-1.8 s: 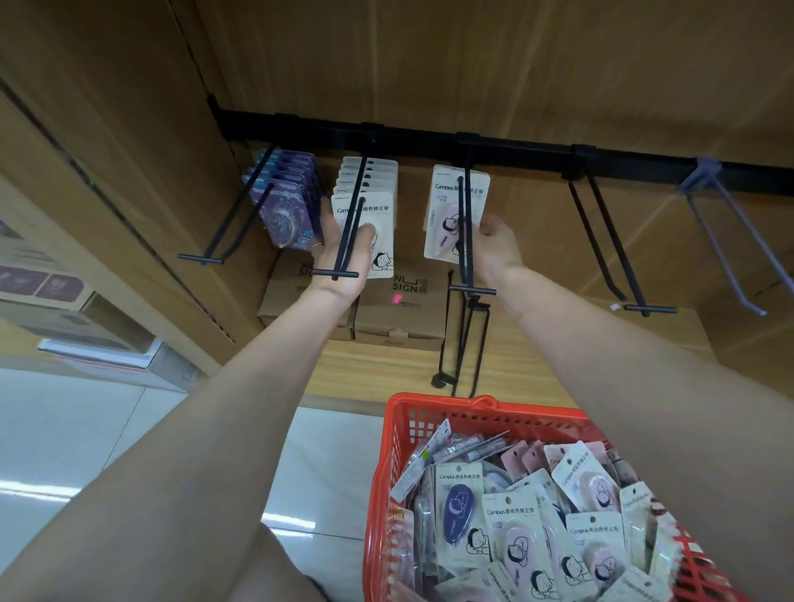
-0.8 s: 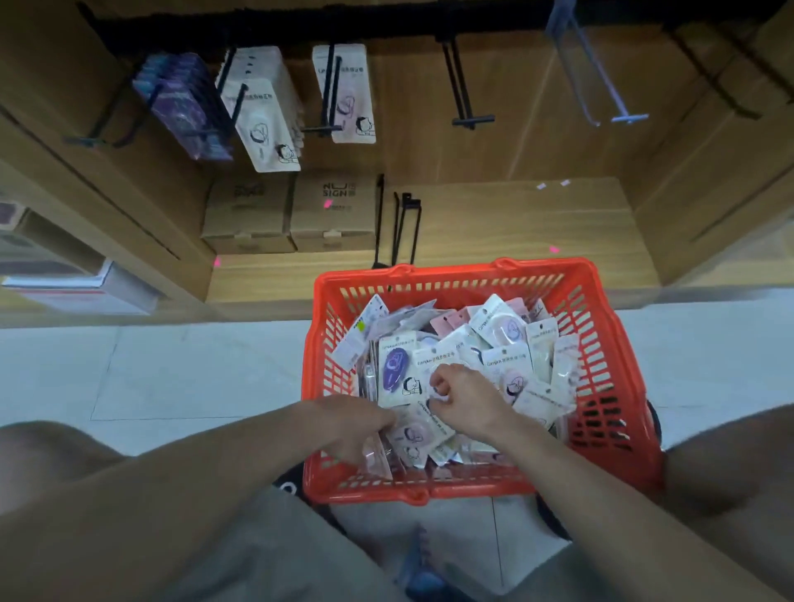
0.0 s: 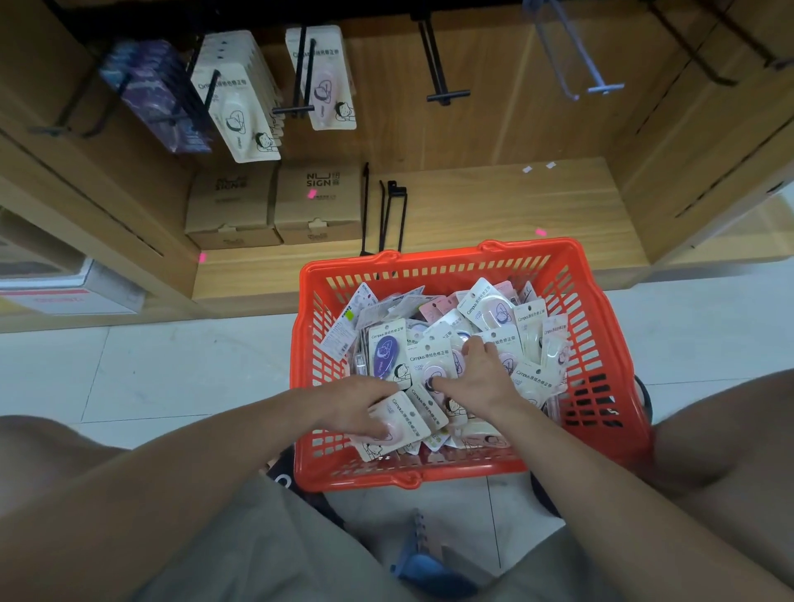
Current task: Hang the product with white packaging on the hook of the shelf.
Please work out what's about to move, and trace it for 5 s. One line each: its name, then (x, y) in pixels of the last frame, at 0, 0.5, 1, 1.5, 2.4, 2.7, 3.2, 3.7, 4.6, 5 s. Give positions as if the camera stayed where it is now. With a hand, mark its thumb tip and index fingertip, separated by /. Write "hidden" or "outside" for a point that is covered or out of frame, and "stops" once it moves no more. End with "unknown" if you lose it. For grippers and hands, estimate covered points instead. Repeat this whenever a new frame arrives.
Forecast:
pink correction tape pack: hidden hidden hidden hidden hidden hidden hidden hidden (339, 269) (334, 223)
pink correction tape pack: hidden hidden hidden hidden hidden hidden hidden hidden (352, 338) (332, 304)
pink correction tape pack: hidden hidden hidden hidden hidden hidden hidden hidden (401, 292) (380, 286)
purple correction tape pack: (387, 355) (387, 355) (387, 355) (388, 353) (435, 382) (428, 391) (429, 392) (413, 404) (439, 255) (398, 217)
yellow-label correction tape pack: (349, 321) (349, 321) (365, 341) (361, 338) (348, 312) stops
left hand: (387, 433)/(393, 413) (377, 435)/(400, 402) (345, 314)/(348, 295) (346, 317)/(340, 284) (385, 354)/(380, 332) (391, 446)/(409, 418) (396, 423)/(410, 402) (350, 340)/(360, 332) (339, 266)/(341, 254) (344, 227)/(346, 213)
right hand: (432, 382)/(462, 352) (430, 400)/(449, 373) (410, 375)/(407, 351) (377, 371)/(403, 344) (449, 390)/(445, 368) (440, 407)/(443, 382) (442, 408)/(440, 390) (424, 412)/(419, 372) (442, 276)/(426, 273) (399, 242)/(398, 229)

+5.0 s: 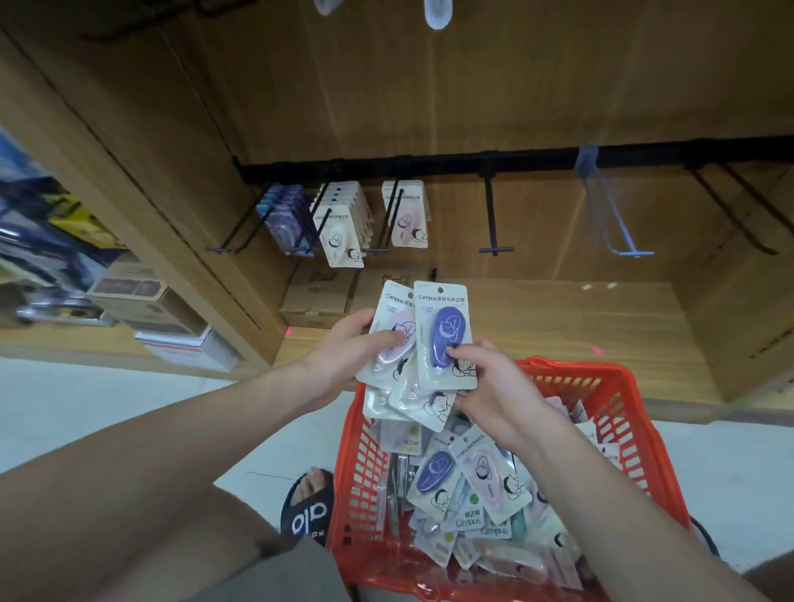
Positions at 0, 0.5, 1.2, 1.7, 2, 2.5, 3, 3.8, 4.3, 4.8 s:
pink correction tape pack: (392, 335) (390, 300) (383, 297) (387, 288) (386, 284) (401, 231) (401, 220) stops
pink correction tape pack: (381, 400) (404, 366) (434, 321) (440, 329) (443, 325) (438, 322) (453, 303) (418, 300) (393, 291) (390, 285)
pink correction tape pack: (423, 391) (421, 350) (456, 347) (465, 354) (468, 352) (460, 358) (472, 340) (477, 359) (472, 362) (462, 362)
purple correction tape pack: (445, 335) (437, 298) (470, 301) (476, 308) (480, 305) (471, 312) (490, 290) (491, 312) (486, 313) (477, 312)
left hand: (400, 338)/(404, 325) (400, 303)/(410, 291) (384, 297)/(394, 289) (384, 295)/(395, 282) (386, 286)/(392, 281) (405, 233)/(394, 235) (415, 253)/(402, 263) (404, 297)/(414, 293) (377, 290)/(392, 282) (371, 283)/(385, 278)
right hand: (444, 355)/(444, 343) (440, 319)/(437, 304) (475, 317)/(453, 313) (485, 319)/(464, 314) (489, 318)/(471, 313) (473, 320)/(467, 324) (495, 306)/(476, 303) (490, 325)/(479, 319) (487, 325)/(472, 319) (480, 326)/(464, 319)

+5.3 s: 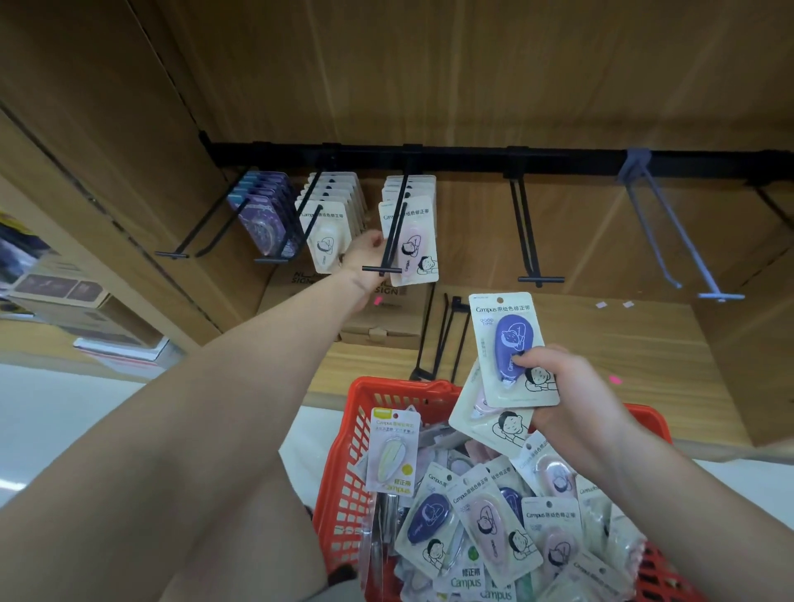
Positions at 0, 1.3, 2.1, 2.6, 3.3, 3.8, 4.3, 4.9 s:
pink correction tape pack: (491, 412) (388, 337) (396, 303) (403, 273) (409, 240) stops
purple correction tape pack: (514, 349) (530, 344) (528, 321) (518, 268) (508, 214) stops
pink correction tape pack: hidden (558, 543) (558, 543) (558, 543) (558, 543) (559, 548) (560, 552) (545, 514)
pink correction tape pack: (494, 525) (494, 525) (494, 525) (494, 525) (494, 525) (494, 525) (507, 572) (472, 510)
left hand: (403, 244)/(397, 254) (395, 345)/(402, 315) (400, 307)/(400, 286) unknown
right hand: (513, 364)/(504, 351) (525, 380)/(523, 359) (528, 333)/(524, 322) unknown

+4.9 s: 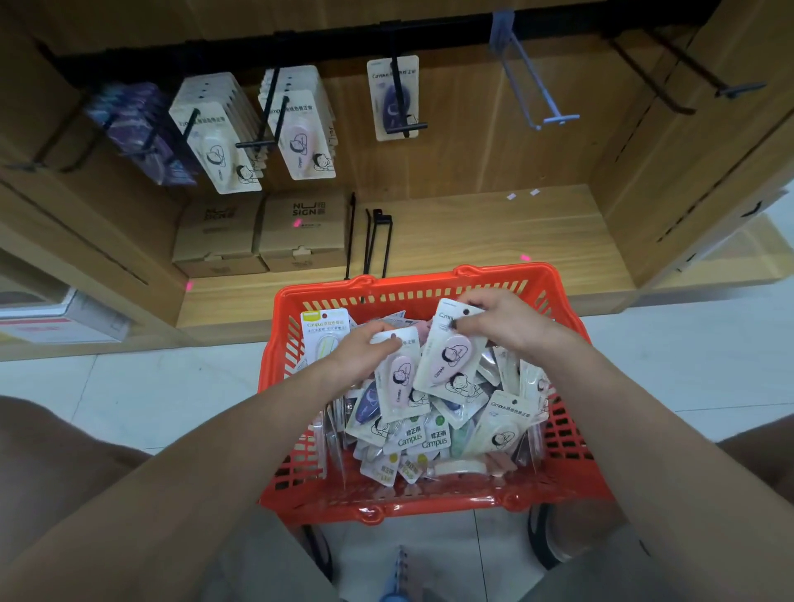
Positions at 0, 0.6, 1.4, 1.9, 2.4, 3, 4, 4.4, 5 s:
purple correction tape pack: (368, 407) (374, 402) (386, 404) (378, 403) (371, 383) (328, 241) (400, 197) (409, 202) (405, 184)
pink correction tape pack: (452, 351) (444, 416) (439, 439) (439, 437) (432, 417) (357, 303) (469, 244) (478, 250) (463, 254)
left hand: (399, 338)/(399, 342) (376, 361)/(368, 367) (396, 404)/(372, 386) (394, 403)/(364, 385) (389, 379)/(358, 365) (347, 249)/(357, 260) (397, 206)/(374, 188) (404, 215)/(382, 197) (400, 184)/(385, 176)
right hand: (457, 330)/(450, 327) (443, 389)/(451, 373) (432, 410)/(443, 391) (434, 410)/(424, 395) (432, 388)/(420, 376) (374, 276)/(352, 268) (489, 221)/(468, 218) (497, 228)/(477, 228) (483, 230)/(466, 232)

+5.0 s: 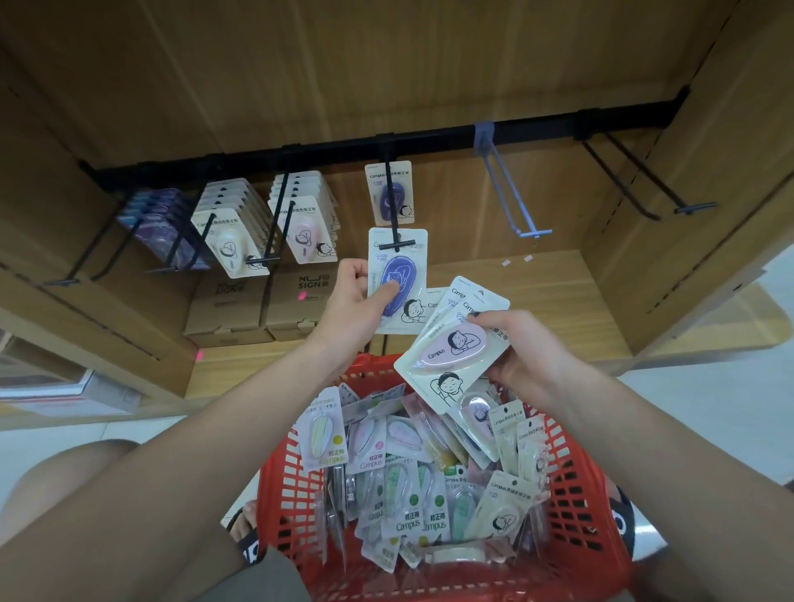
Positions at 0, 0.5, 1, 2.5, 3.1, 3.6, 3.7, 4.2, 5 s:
purple correction tape pack: (398, 281) (393, 209) (393, 198) stops
pink correction tape pack: (452, 354) (429, 319) (416, 323) (288, 314) (284, 304) (296, 278) (296, 260) (293, 232) (293, 232)
pink correction tape pack: hidden hidden hidden (241, 324) (237, 324) (245, 320) (250, 318) (273, 314) (297, 319)
purple correction tape pack: hidden hidden hidden (225, 361) (215, 359) (231, 361) (236, 359) (277, 354) (378, 324)
left hand: (394, 282)/(380, 274) (395, 218)/(381, 211) (374, 238)/(374, 263) (239, 310)/(219, 318) (234, 307)/(219, 314) (241, 302)/(235, 314) (244, 299)/(238, 313) (263, 289)/(264, 305) (298, 307)/(300, 309)
right hand: (471, 326)/(457, 323) (450, 296)/(441, 291) (432, 289)/(423, 292) (289, 292)/(286, 282) (288, 279)/(282, 279) (297, 255)/(297, 270) (299, 236)/(297, 253) (309, 250)/(340, 261) (377, 319)/(374, 317)

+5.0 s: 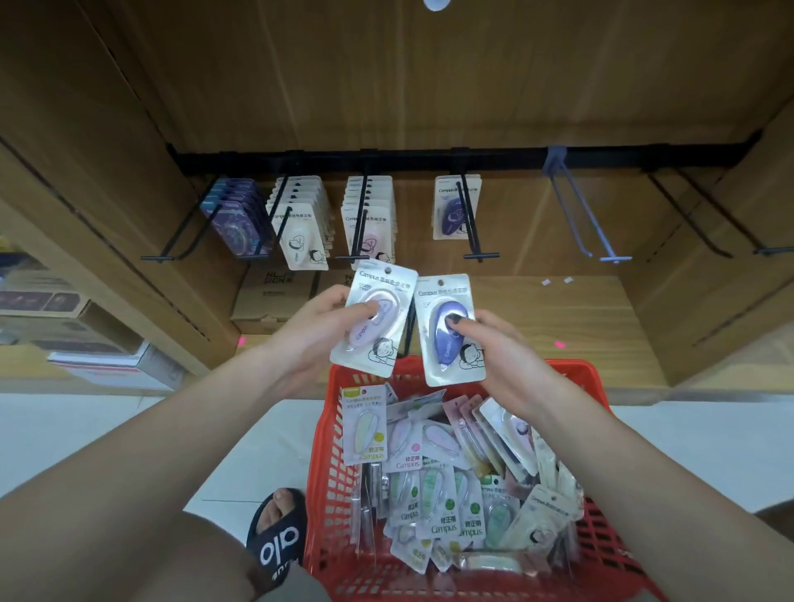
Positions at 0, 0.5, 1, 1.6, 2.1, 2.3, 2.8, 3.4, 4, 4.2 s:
pink correction tape pack: (373, 317) (366, 303) (366, 304) (361, 297) (363, 275) (366, 269) (365, 247) stops
purple correction tape pack: (449, 329) (479, 302) (476, 305) (473, 299) (472, 292) (475, 298) (462, 239) (457, 212) stops
left hand: (377, 304)/(375, 307) (365, 295)/(362, 294) (361, 295)/(359, 303) (356, 285)/(355, 289) (360, 268)/(358, 263) (362, 264)/(361, 255) (361, 257)/(354, 251) (358, 264)/(337, 260) (412, 491)/(405, 455) (403, 455)/(406, 416)
right hand: (449, 325)/(442, 322) (478, 299)/(477, 293) (477, 297)/(473, 292) (477, 291)/(469, 282) (477, 292)/(472, 281) (482, 296)/(476, 286) (462, 236)/(464, 234) (468, 260)/(490, 258) (524, 424)/(519, 411) (541, 435)/(544, 415)

